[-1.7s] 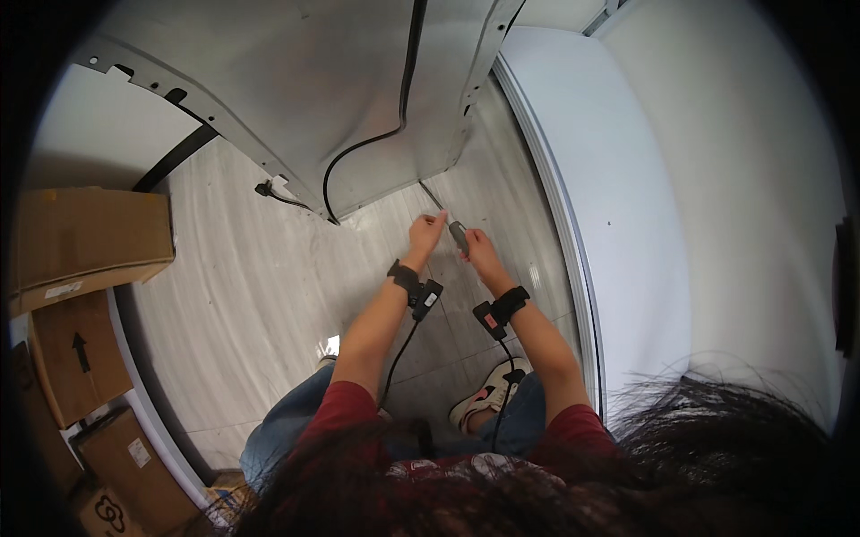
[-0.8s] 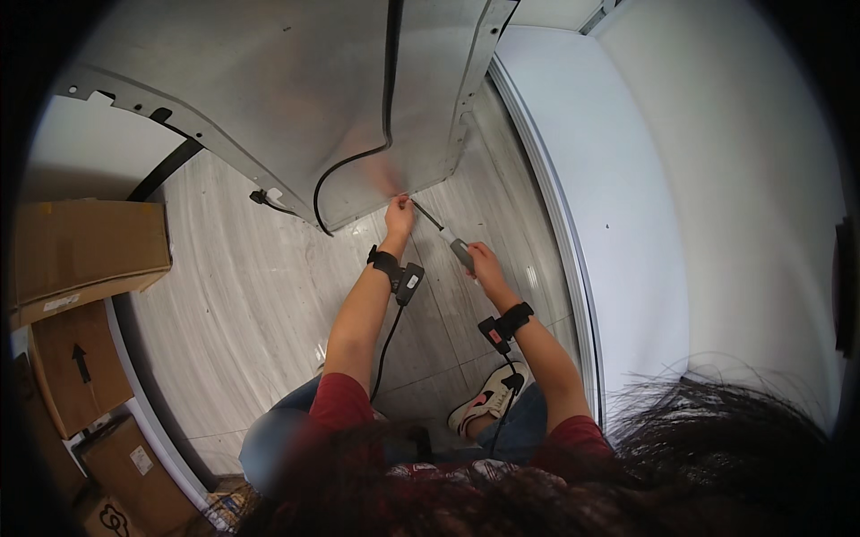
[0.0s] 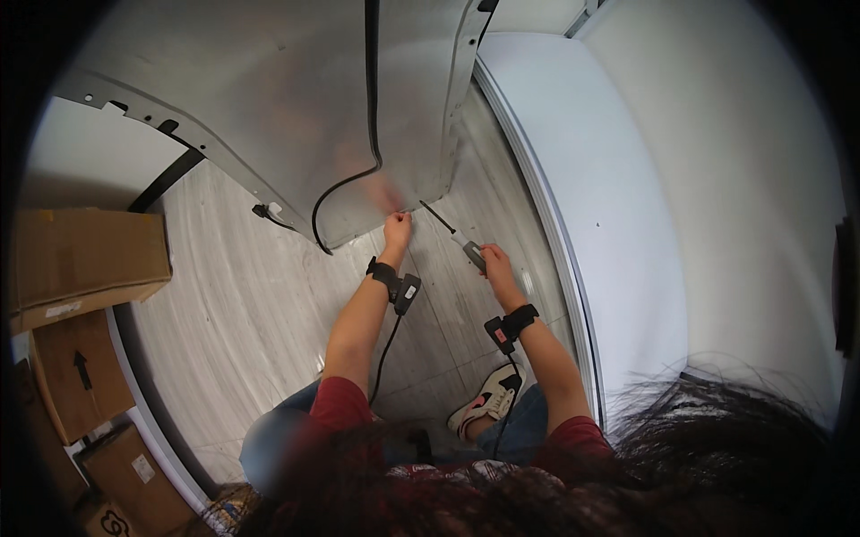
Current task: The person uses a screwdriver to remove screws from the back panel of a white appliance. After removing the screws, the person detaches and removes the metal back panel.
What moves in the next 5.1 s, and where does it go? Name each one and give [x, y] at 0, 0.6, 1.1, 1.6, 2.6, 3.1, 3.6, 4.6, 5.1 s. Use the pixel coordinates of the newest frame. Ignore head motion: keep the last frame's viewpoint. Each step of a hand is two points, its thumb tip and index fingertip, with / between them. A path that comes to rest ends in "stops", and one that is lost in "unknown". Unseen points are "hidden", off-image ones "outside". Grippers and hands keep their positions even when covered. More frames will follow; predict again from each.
large gray-handled screwdriver: [461, 240] [457, 229] [454, 229] [454, 225] outside outside outside outside outside
vented metal back panel: [309, 81] [309, 81] [309, 81] [309, 81] [280, 63] [252, 14] [129, 40] hidden hidden
left hand: [409, 212]/[407, 220] [409, 217]/[416, 220] [425, 217]/[429, 229] [441, 218]/[444, 230] [435, 207]/[442, 205] [461, 179]/[462, 184] unknown
right hand: [483, 249]/[477, 248] [473, 238]/[470, 243] [473, 237]/[467, 242] [476, 235]/[468, 239] outside outside outside outside [463, 20]/[483, 21]

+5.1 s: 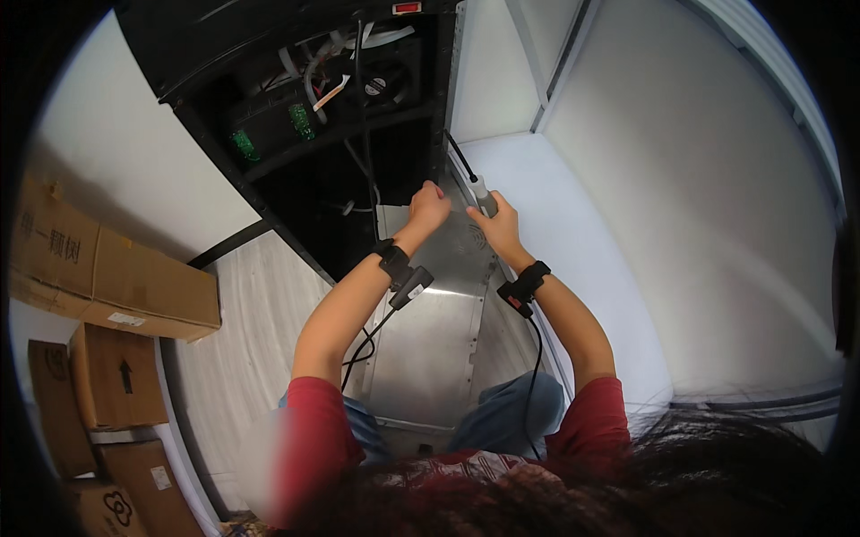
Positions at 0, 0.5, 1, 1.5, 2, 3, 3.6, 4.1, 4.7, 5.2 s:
large gray-handled screwdriver: [478, 188] [518, 135] hidden hidden hidden [834, 308] hidden hidden hidden hidden
vented metal back panel: [433, 306] [433, 306] [433, 306] [433, 306] [433, 306] [433, 306] [433, 306] [433, 306] [388, 292] [392, 295]
left hand: [441, 199]/[436, 193] [465, 189]/[475, 184] [771, 84]/[779, 95] unknown
right hand: [469, 207]/[481, 206] [504, 160]/[522, 161] unknown

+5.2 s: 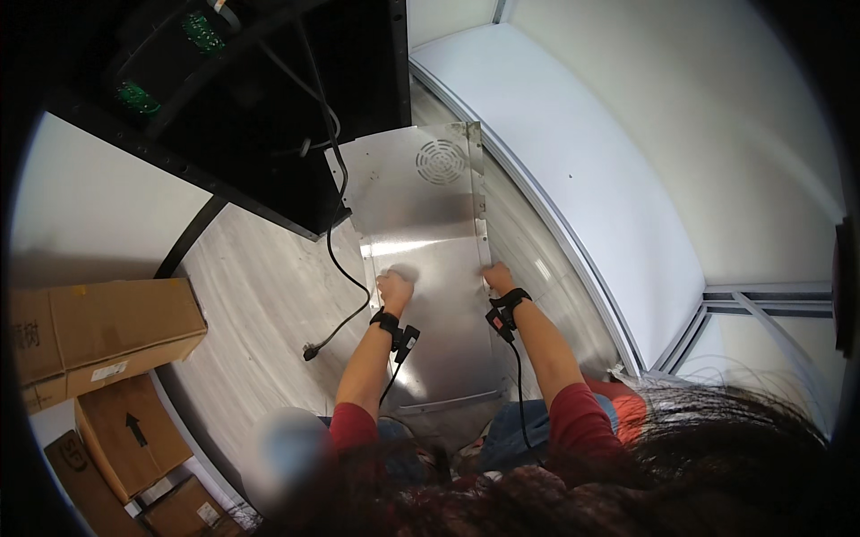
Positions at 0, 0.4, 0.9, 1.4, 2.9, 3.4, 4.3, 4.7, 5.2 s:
vented metal back panel: [429, 255] [431, 255] [470, 248] [506, 208] [489, 107] [478, 135] [471, 158] stops
left hand: [406, 284]/[389, 276] [397, 285]/[385, 282] [428, 279]/[393, 269] [459, 257]/[422, 219] [454, 154]/[421, 139] [435, 175]/[406, 159] [437, 199]/[400, 179] [444, 197]/[415, 182] [442, 197]/[414, 184]
right hand: [480, 267]/[486, 272] [493, 260]/[492, 263] [539, 262]/[530, 267] [591, 205]/[583, 210] [561, 113]/[561, 108] [543, 140]/[537, 140] [537, 169]/[539, 163] [548, 178]/[549, 175] [549, 181]/[550, 179]

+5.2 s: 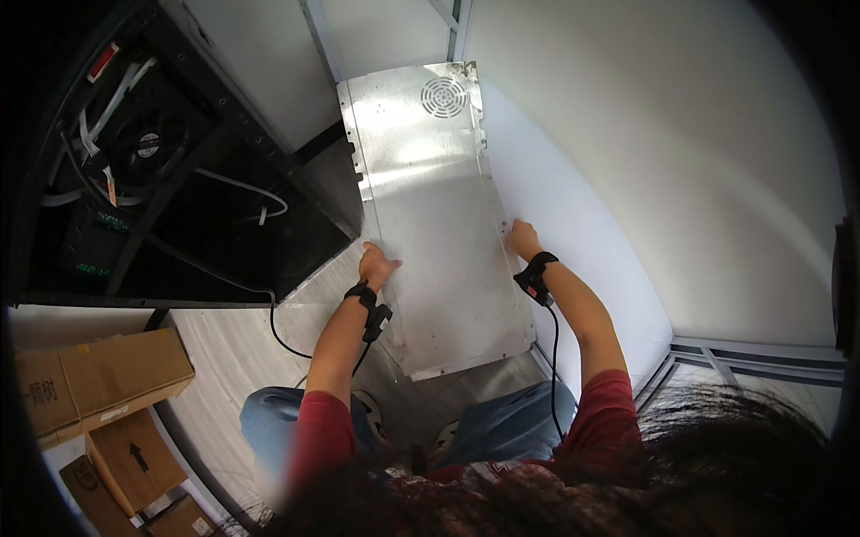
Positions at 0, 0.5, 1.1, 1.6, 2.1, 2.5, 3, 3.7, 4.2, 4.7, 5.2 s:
large gray-handled screwdriver: hidden hidden hidden hidden hidden hidden hidden hidden [81, 412] [263, 357] [296, 333]
vented metal back panel: [434, 219] [461, 203] [481, 190] stops
left hand: [399, 264]/[371, 251] [451, 260]/[426, 246] [466, 273]/[459, 255] [629, 144]/[678, 71] unknown
right hand: [512, 235]/[514, 232] [510, 239]/[512, 235] [504, 260]/[502, 259] [641, 180]/[665, 132] unknown

